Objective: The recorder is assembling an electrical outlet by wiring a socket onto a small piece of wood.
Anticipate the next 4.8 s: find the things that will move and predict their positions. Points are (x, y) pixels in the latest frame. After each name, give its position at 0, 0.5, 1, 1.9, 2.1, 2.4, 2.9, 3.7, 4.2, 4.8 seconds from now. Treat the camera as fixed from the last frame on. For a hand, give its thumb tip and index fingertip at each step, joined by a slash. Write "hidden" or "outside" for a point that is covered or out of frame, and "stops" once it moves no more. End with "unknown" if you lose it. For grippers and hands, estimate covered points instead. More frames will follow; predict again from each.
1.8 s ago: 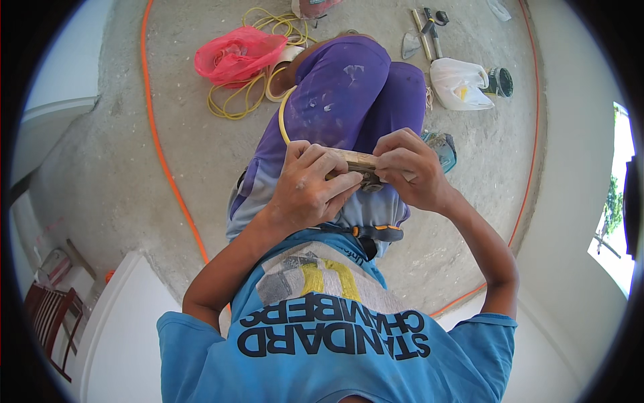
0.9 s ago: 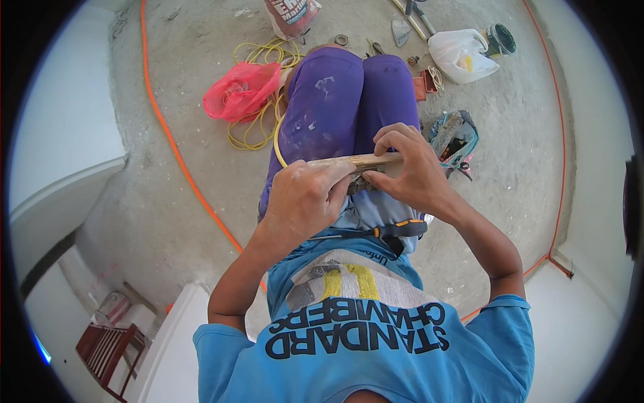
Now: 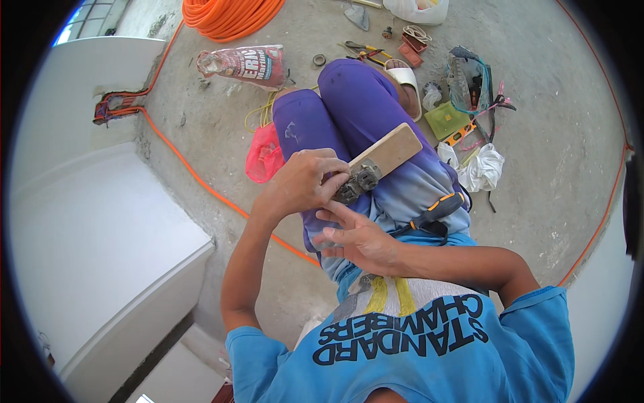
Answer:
wooden board with grey socket: (372, 165) (374, 164) (373, 165) (373, 169) (374, 169) (370, 170) (359, 179) (361, 181) (369, 182) (373, 187)
yellow electrical cable: (260, 113) (309, 219) (315, 226) (313, 225) (311, 224) (303, 203) (287, 186) (296, 200) (308, 204) (318, 206)
left hand: (341, 175)/(344, 170) (344, 178)/(345, 172) (345, 175)/(347, 170) (348, 180)/(348, 175) (351, 179)/(352, 166) (353, 178)/(352, 159) (349, 194)/(343, 177) (363, 199)/(352, 194) (370, 207)/(359, 199) (376, 219)/(369, 204)
right hand: (325, 226)/(317, 203) (328, 207)/(326, 216) (335, 213)/(337, 226) (338, 218)/(343, 231) (337, 219)/(342, 233) (383, 205)/(380, 202) (391, 161)/(359, 172) (384, 170)/(375, 170) (395, 178)/(386, 169) (401, 195)/(384, 186)

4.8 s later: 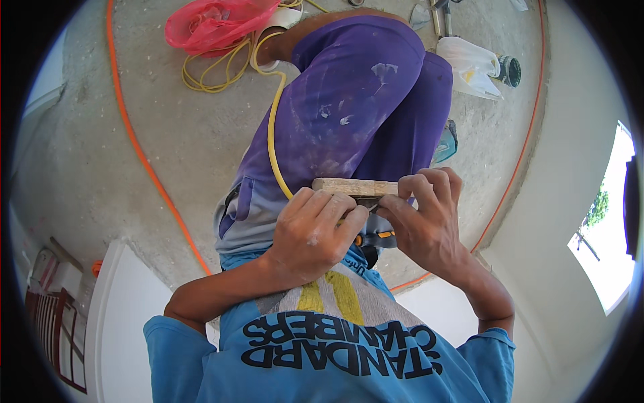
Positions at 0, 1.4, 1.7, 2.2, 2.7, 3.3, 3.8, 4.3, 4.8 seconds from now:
wooden board with grey socket: (368, 191) (369, 179) (363, 178) (369, 181) (364, 179) (353, 183) (379, 183) (380, 181) (384, 180)
black and orange screwdriver: (370, 239) (370, 239) (370, 239) (370, 239) (370, 239) (370, 239) (358, 241) (387, 245) (538, 193)
yellow electrical cable: (272, 153) (264, 132) (264, 133) (263, 136) (263, 136) (267, 135) (268, 133) stops
left hand: (349, 225)/(358, 209) (360, 201)/(364, 187) (357, 208)/(365, 194) (347, 214)/(369, 197) (342, 208)/(361, 192) (355, 214)/(362, 200) (351, 200)/(358, 179) (354, 194)/(355, 176) (359, 195)/(362, 183)
right hand: (385, 218)/(383, 203) (391, 198)/(384, 191) (384, 194)/(378, 186) (385, 198)/(391, 189) (382, 196)/(385, 194) (381, 202)/(380, 193) (370, 269)/(379, 250) (408, 260)/(418, 240) (595, 208)/(604, 155)

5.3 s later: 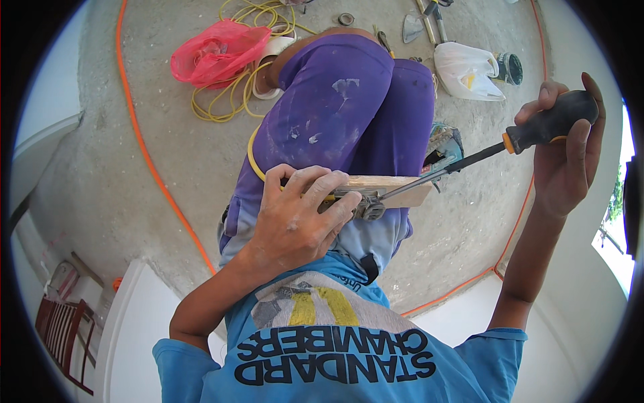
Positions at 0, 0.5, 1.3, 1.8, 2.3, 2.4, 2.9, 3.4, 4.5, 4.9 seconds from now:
wooden board with grey socket: (368, 192) (368, 193) (371, 194) (369, 194) (369, 193) (370, 194) (370, 194) (373, 200) (301, 229) (273, 230)
black and orange screwdriver: (503, 145) (488, 137) (470, 119) (453, 102) (434, 91) (426, 91) (414, 88) (414, 90) (375, 192) (325, 190)
yellow electrical cable: (251, 155) (251, 154) (253, 155) (250, 156) (249, 158) (249, 157) (249, 156) (251, 161) (230, 120) (240, 152)
left hand: (343, 217)/(355, 197) (347, 213)/(354, 194) (341, 216)/(358, 201) (338, 219)/(354, 202) (344, 216)/(356, 204) (340, 216)/(353, 203) (343, 215)/(354, 201) (345, 219)/(354, 211) (262, 199)/(310, 204) (227, 230)/(222, 221)
right hand: (586, 128)/(573, 67) (575, 120)/(560, 58) (547, 75)/(522, 25) (513, 25)/(491, 2) (522, 35)/outside outside outside (448, 2)/outside (334, 246)/(348, 218) (290, 260)/(310, 233)

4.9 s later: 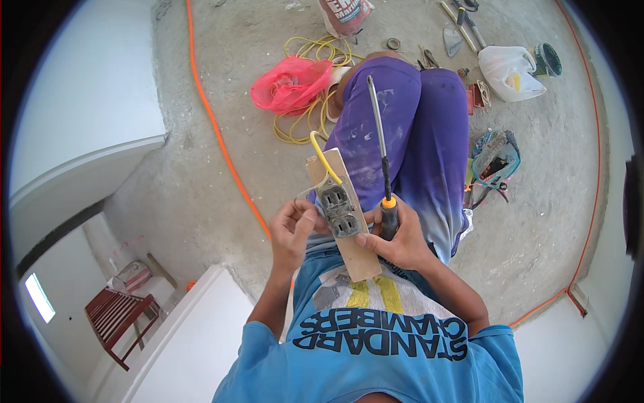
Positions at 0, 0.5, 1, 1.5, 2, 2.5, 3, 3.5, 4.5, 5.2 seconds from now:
wooden board with grey socket: (344, 214) (319, 228) (328, 221) (329, 222) (330, 223) (344, 230) (342, 232) (343, 232) (349, 228) (351, 227)
black and orange screwdriver: (386, 181) (356, 194) (410, 225) (422, 243) (405, 210) (382, 192) (360, 200) (354, 211) (440, 244) (437, 241)
yellow electrical cable: (319, 153) (299, 164) (304, 166) (308, 166) (308, 165) (335, 170) (328, 170) (332, 176) (338, 170) (340, 169)
left hand: (307, 213)/(303, 206) (286, 209)/(335, 196) (296, 211)/(324, 196) (297, 211)/(327, 202) (301, 214)/(329, 204) (312, 223)/(353, 201) (309, 210)/(354, 211) (312, 212)/(355, 216) (333, 195)/(364, 207) (341, 195)/(365, 212)
right hand: (357, 237)/(375, 218) (337, 254)/(354, 229) (417, 255)/(422, 246) (440, 263)/(444, 238) (405, 251)/(408, 238) (371, 223)/(376, 217) (362, 231)/(362, 226) (364, 230)/(365, 222) (464, 259)/(454, 238) (470, 255)/(453, 235)

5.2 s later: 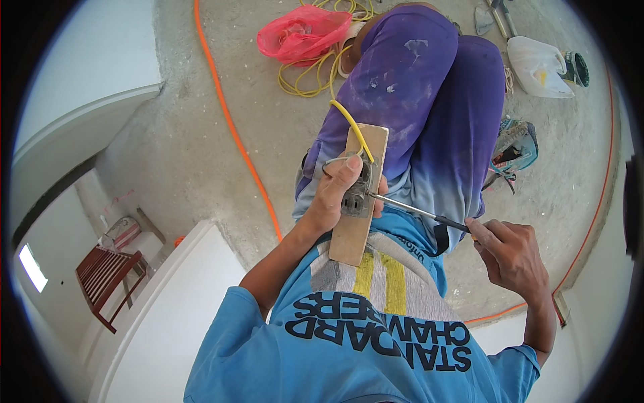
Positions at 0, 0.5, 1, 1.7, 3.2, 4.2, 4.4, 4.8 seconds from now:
black and orange screwdriver: (451, 223) (463, 222) (464, 228) (471, 230) (335, 165) (351, 183) (346, 187) (361, 160)
left hand: (351, 155)/(375, 179) (355, 160)/(378, 189) (355, 160)/(378, 188) (353, 158)/(379, 188) (323, 167)/(347, 170) (331, 164)/(363, 170) (321, 170)/(350, 158) (335, 167)/(357, 160)
right hand: (482, 245)/(471, 220) (495, 232)/(497, 209) (490, 250)/(492, 240) (502, 257)/(509, 235) (365, 198)/(372, 189) (372, 207)/(375, 193) (373, 207)/(372, 191) (376, 198)/(378, 189)

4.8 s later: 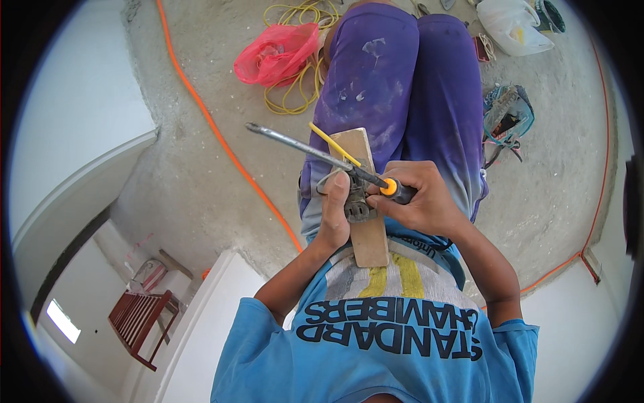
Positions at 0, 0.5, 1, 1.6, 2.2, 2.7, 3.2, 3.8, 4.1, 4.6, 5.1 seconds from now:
black and orange screwdriver: (352, 169) (365, 158) (348, 185) (395, 163) (430, 222) (446, 239) (449, 236) (457, 224) (461, 218) (461, 207) (461, 214)
yellow electrical cable: (332, 143) (332, 145) (330, 149) (326, 159) (317, 153) (327, 153) (330, 150) stops
left hand: (329, 181)/(350, 169) (337, 180)/(360, 178) (332, 190)/(346, 183) (354, 210)/(361, 172) (312, 193)/(362, 177) (313, 200)/(370, 174) (303, 191)/(368, 175) (317, 187)/(366, 179) (333, 192)/(372, 180) (340, 191)/(373, 181) (348, 196)/(375, 182)
right hand: (374, 203)/(374, 194) (369, 204)/(374, 194) (368, 208)/(373, 201) (369, 209)/(380, 217) (460, 252)/(461, 223) (476, 268)/(473, 240) (483, 259)/(481, 234) (497, 240)/(489, 216) (507, 229)/(493, 208) (499, 219)/(494, 194) (496, 234)/(498, 211)

